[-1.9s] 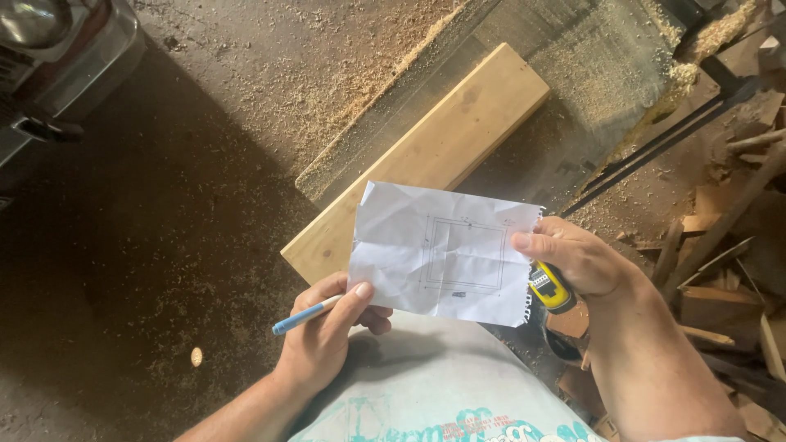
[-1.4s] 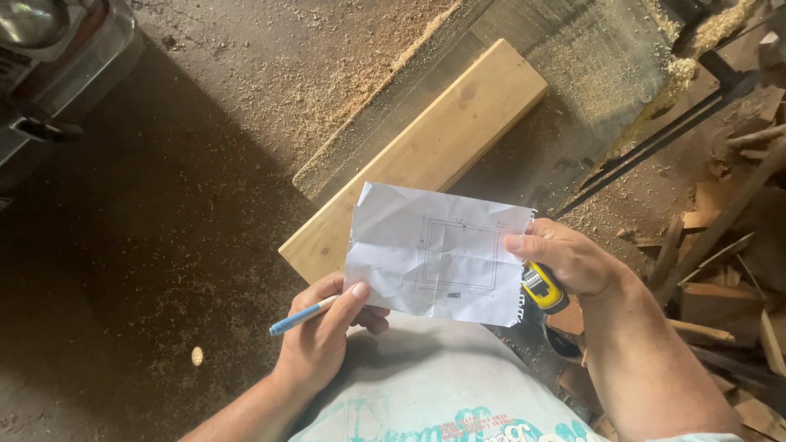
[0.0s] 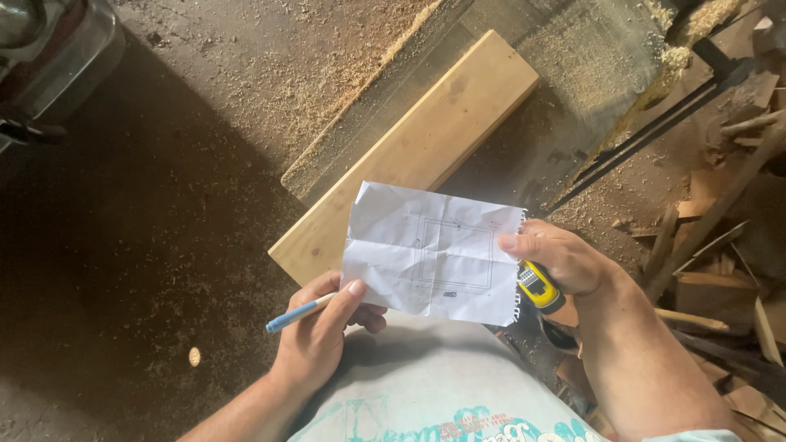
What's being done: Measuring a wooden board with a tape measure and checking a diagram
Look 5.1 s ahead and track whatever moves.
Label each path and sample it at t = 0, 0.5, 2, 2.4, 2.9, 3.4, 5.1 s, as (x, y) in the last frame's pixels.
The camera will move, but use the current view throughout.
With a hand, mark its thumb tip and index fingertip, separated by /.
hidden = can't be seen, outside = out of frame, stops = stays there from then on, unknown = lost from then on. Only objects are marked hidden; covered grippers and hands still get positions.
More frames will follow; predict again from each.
white paper with diagram: (432, 253) (430, 238) (431, 232) (410, 257) (395, 267) (359, 278) (267, 316)
blue and white pen: (301, 313) (301, 295) (283, 250) (287, 252) (273, 264) (236, 278) (157, 303)
yellow and black tape measure: (539, 287) (538, 269) (539, 255) (515, 283) (499, 306) (460, 315) (349, 371)
left hand: (358, 283)/(377, 304) (359, 267)/(375, 287) (328, 226)/(357, 234) (345, 242)/(352, 247) (329, 252)/(338, 262) (290, 262)/(302, 277) (209, 283)/(226, 300)
right hand: (501, 242)/(512, 286) (499, 224)/(489, 264) (498, 211)/(479, 243) (477, 229)/(458, 260) (455, 261)/(449, 301) (417, 270)/(422, 312) (320, 320)/(321, 362)

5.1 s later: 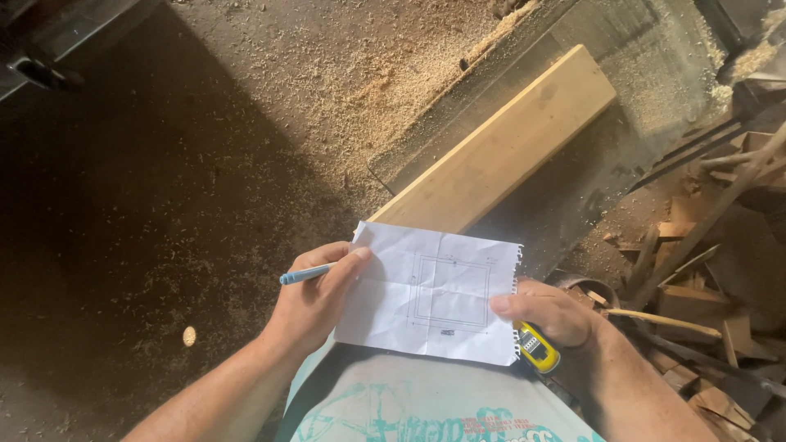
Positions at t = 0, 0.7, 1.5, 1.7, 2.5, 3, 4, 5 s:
white paper with diagram: (430, 293) (433, 290) (434, 295) (435, 296) (437, 299) (440, 302) (451, 300) (454, 296)
blue and white pen: (307, 274) (308, 271) (310, 276) (311, 277) (312, 281) (315, 284) (330, 283) (334, 278)
yellow and black tape measure: (537, 349) (541, 346) (541, 351) (540, 351) (542, 356) (545, 359) (555, 355) (561, 352)
left hand: (361, 257)/(370, 276) (363, 253)/(373, 273) (362, 260)/(374, 276) (370, 255)/(352, 285) (365, 263)/(373, 282) (369, 266)/(378, 282) (383, 264)/(391, 287) (389, 260)/(396, 277)
right hand: (498, 300)/(496, 340) (502, 296)/(499, 335) (500, 302)/(498, 342) (500, 309)/(482, 332) (506, 309)/(501, 345) (507, 314)/(502, 350) (522, 311)/(513, 348) (521, 309)/(515, 347)

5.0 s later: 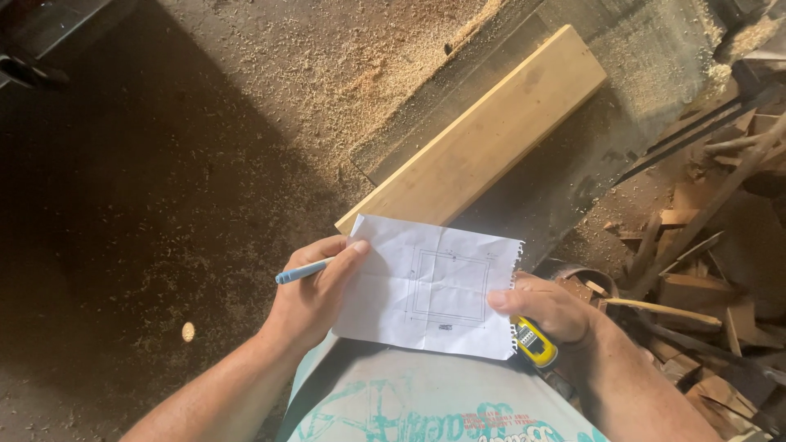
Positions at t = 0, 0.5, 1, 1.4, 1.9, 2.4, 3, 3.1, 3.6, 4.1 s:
white paper with diagram: (429, 287) (426, 289) (425, 290) (426, 289) (426, 291) (427, 293) (474, 211) (488, 205) (495, 202) (495, 202)
blue and white pen: (303, 271) (303, 274) (302, 275) (303, 275) (303, 278) (302, 281) (308, 276) (313, 277) (355, 275) (390, 264)
yellow and black tape measure: (534, 343) (532, 346) (532, 347) (532, 345) (533, 350) (533, 351) (533, 272) (537, 265) (561, 289) (521, 321)
left hand: (359, 251)/(369, 269) (360, 254)/(369, 273) (357, 256)/(368, 275) (358, 254)/(369, 271) (360, 257)/(370, 277) (359, 261)/(368, 278) (359, 251)/(371, 257) (365, 253)/(376, 258) (404, 257)/(408, 266) (433, 258)/(437, 260)
right hand: (494, 299)/(488, 339) (498, 302)/(496, 340) (496, 304)/(496, 346) (499, 300)/(499, 341) (495, 306)/(495, 347) (498, 308)/(491, 345) (517, 238)/(509, 265) (525, 234)/(518, 254) (550, 256)/(539, 276) (510, 287)/(494, 297)

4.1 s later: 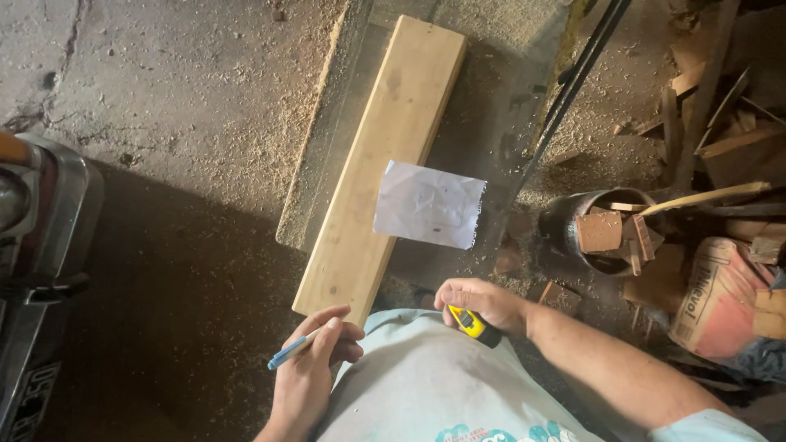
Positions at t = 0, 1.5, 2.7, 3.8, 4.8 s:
blue and white pen: (296, 347) (335, 312) (325, 347) (41, 380) (37, 226)
yellow and black tape measure: (473, 324) (474, 265) (387, 313) (293, 432) (242, 295)
left hand: (333, 321)/(351, 314) (366, 287)/(382, 286) (363, 318)/(357, 300) (91, 353)/(88, 343) (70, 233)/(93, 221)
right hand: (445, 298)/(441, 311) (467, 278)/(448, 263) (379, 347)/(345, 283) (298, 391)/(310, 405) (243, 260)/(242, 261)

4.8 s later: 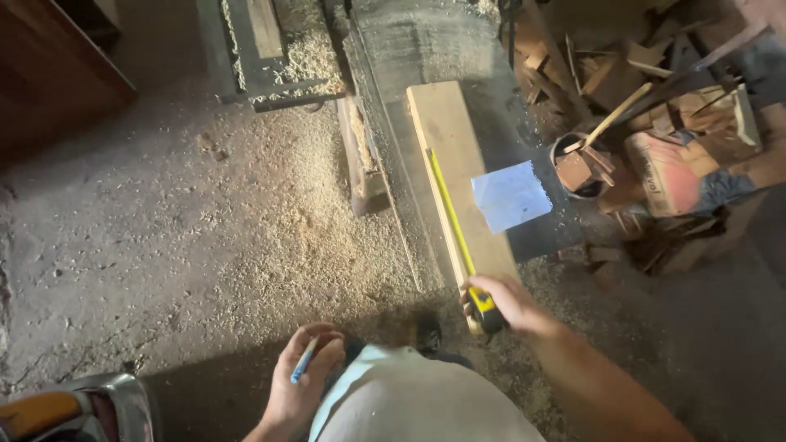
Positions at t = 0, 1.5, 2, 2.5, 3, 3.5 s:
blue and white pen: (305, 360) (309, 354) (333, 358) (345, 367) (347, 374) (340, 377)
yellow and black tape measure: (485, 309) (511, 315) (519, 370) (514, 376) (512, 375) (506, 375)
left hand: (339, 345)/(338, 331) (342, 340)/(342, 330) (366, 352)/(367, 344) (376, 362)/(376, 354) (379, 369)/(378, 360) (372, 371)/(372, 365)
right hand: (469, 284)/(459, 291) (499, 286)/(492, 298) (515, 337)/(501, 351) (515, 342)/(508, 336) stops

